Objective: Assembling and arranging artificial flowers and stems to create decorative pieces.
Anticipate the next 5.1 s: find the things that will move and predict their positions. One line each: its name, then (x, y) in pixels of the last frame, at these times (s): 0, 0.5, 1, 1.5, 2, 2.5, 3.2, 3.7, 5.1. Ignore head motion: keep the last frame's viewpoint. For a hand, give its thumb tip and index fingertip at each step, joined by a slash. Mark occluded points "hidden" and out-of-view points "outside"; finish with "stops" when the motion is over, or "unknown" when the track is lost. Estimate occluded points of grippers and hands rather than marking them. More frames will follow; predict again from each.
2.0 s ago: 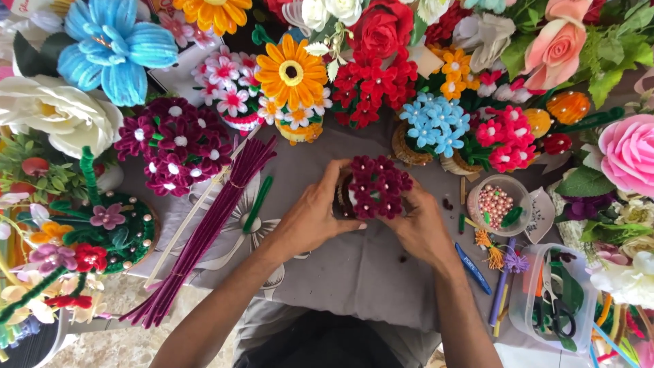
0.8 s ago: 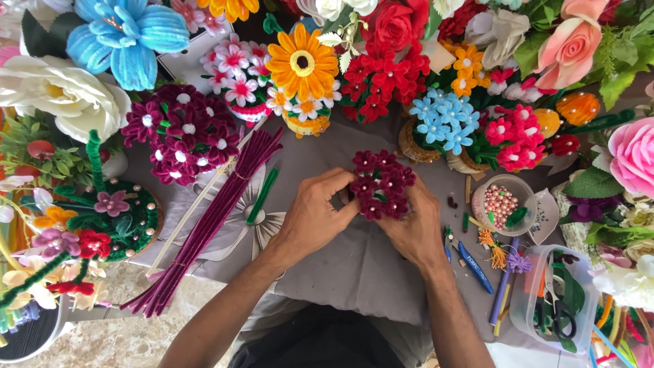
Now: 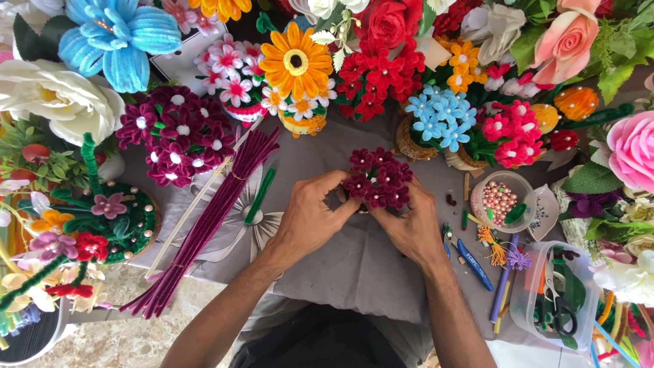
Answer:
left hand: (366, 193)/(361, 191) (362, 195)/(356, 169) (362, 196)/(356, 170) (361, 195)/(357, 167) (361, 199)/(359, 168) (356, 202)/(351, 156) (353, 215)/(337, 142) (357, 219)/(357, 153) (368, 216)/(347, 151)
right hand: (367, 196)/(375, 192) (365, 196)/(371, 191) (366, 200)/(372, 194) (373, 195)/(376, 179) (372, 191)/(371, 180) (374, 197)/(377, 171) (377, 200)/(379, 167) (366, 220)/(377, 176) (368, 214)/(369, 164)

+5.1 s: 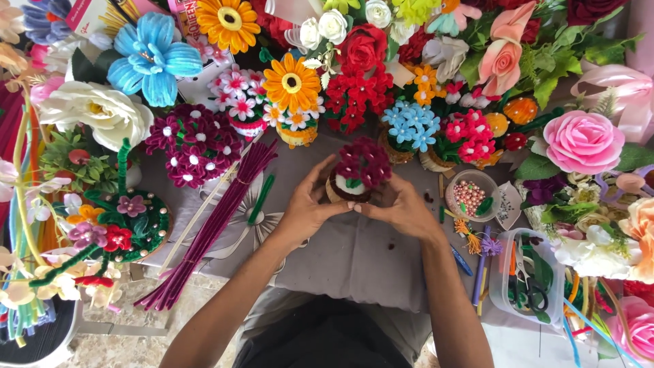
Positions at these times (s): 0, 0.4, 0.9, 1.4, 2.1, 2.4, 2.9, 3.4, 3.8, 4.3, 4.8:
small woven pot of burgundy pipe-cleaner flowers with pearl centers: (359, 172) (354, 178) (352, 180) (354, 180) (352, 181) (352, 180) (351, 181) (350, 181) (347, 179) stops
left hand: (357, 206)/(337, 155) (349, 211)/(337, 171) (337, 179)/(331, 150) (360, 172)/(364, 167) (349, 176)/(351, 171) (346, 174)/(349, 170) (353, 176)/(356, 171) (351, 167)/(356, 155) (329, 181)/(328, 162) (322, 198)/(329, 177) (326, 196)/(337, 174)
right hand: (357, 206)/(356, 163) (351, 206)/(351, 188) (354, 201)/(355, 171) (355, 198)/(356, 177) (358, 190)/(356, 181) (358, 190)/(355, 182) (358, 194)/(359, 178) (362, 195)/(362, 174) (370, 184)/(367, 163) (353, 184)/(349, 168) (355, 186)/(349, 163)

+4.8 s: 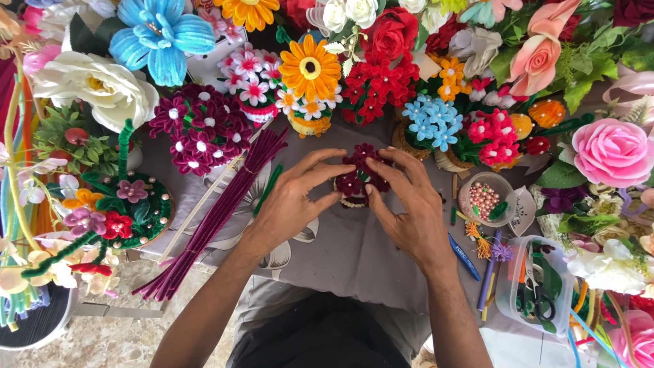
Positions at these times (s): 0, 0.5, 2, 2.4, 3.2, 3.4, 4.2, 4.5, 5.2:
small woven pot of burgundy pipe-cleaner flowers with pearl centers: (362, 176) (361, 175) (361, 176) (362, 176) (365, 178) (365, 178) (365, 178) (361, 179) (392, 179)
left hand: (340, 193)/(354, 171) (334, 186)/(350, 170) (346, 191)/(337, 163) (347, 189)/(347, 185) (327, 178)/(327, 154) (352, 165)/(354, 145) (342, 151)/(341, 124) (323, 163)/(327, 151) (335, 178)/(342, 167)
right hand: (372, 184)/(368, 160) (351, 191)/(352, 184) (356, 194)/(368, 164) (355, 197)/(364, 166) (371, 207)/(403, 157) (371, 210)/(401, 155) (351, 221)/(384, 155) (343, 210)/(365, 165) (365, 210)/(392, 177)

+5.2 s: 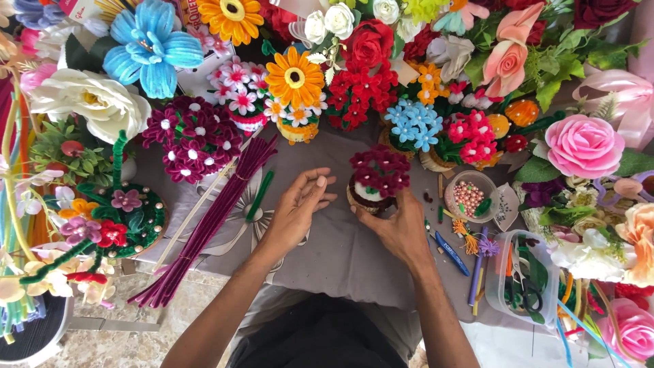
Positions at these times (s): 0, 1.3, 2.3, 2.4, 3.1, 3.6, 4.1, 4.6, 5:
small woven pot of burgundy pipe-cleaner flowers with pearl centers: (377, 179) (363, 181) (354, 184) (350, 185) (353, 178) stops
left hand: (322, 180)/(329, 170) (336, 191)/(338, 188) (348, 212)/(304, 174) (348, 227)/(322, 215) (364, 228)/(356, 231) (373, 211)/(374, 209) (359, 200)/(374, 207) (365, 205)/(375, 208) (365, 202)/(378, 206)
right hand: (354, 211)/(378, 178) (350, 212)/(370, 172) (332, 212)/(361, 178) (328, 211)/(362, 175) (381, 196)/(384, 189) (375, 190)/(379, 185) (374, 192)/(378, 183) (378, 190)/(380, 182) (386, 187)/(386, 179)

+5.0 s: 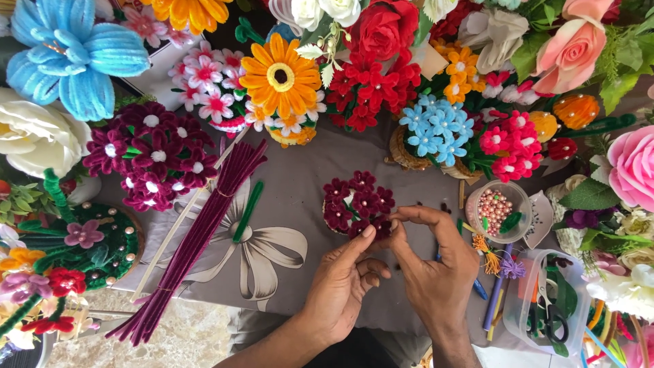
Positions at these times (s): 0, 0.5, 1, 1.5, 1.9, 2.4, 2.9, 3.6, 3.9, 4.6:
left hand: (371, 233)/(388, 234) (369, 233)/(389, 233) (339, 272)/(343, 278) (313, 208)/(319, 183) (318, 205)/(319, 182) (325, 205)/(329, 191) (321, 205)/(325, 191) (314, 213)/(327, 191) (330, 223)/(342, 202) (334, 220)/(350, 207)
right hand: (398, 223)/(400, 213) (394, 224)/(401, 214) (399, 212)/(395, 193) (375, 200)/(360, 176) (380, 210)/(369, 197) (357, 220)/(351, 203) (356, 224)/(352, 202) (355, 265)/(387, 166) (359, 253)/(368, 191) (350, 251)/(353, 209)

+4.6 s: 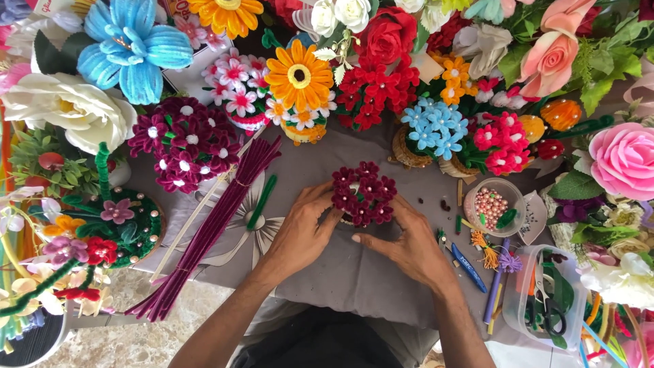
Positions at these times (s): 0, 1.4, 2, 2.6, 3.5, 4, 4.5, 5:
small woven pot of burgundy pipe-cleaner flowers with pearl centers: (363, 195) (342, 198) (351, 210) (366, 227) (360, 208) stops
left hand: (341, 206)/(356, 195) (342, 241)/(348, 222) (329, 252)/(343, 184) (364, 251)/(367, 200) (328, 201)/(335, 175) (332, 190)/(337, 181) (332, 191)/(339, 184) (327, 196)/(332, 185)
right hand: (356, 236)/(359, 197) (340, 248)/(361, 211) (334, 255)/(373, 206) (345, 247)/(375, 214) (348, 240)/(364, 193) (343, 237)/(353, 191) (346, 235)/(355, 194) (346, 235)/(356, 196)

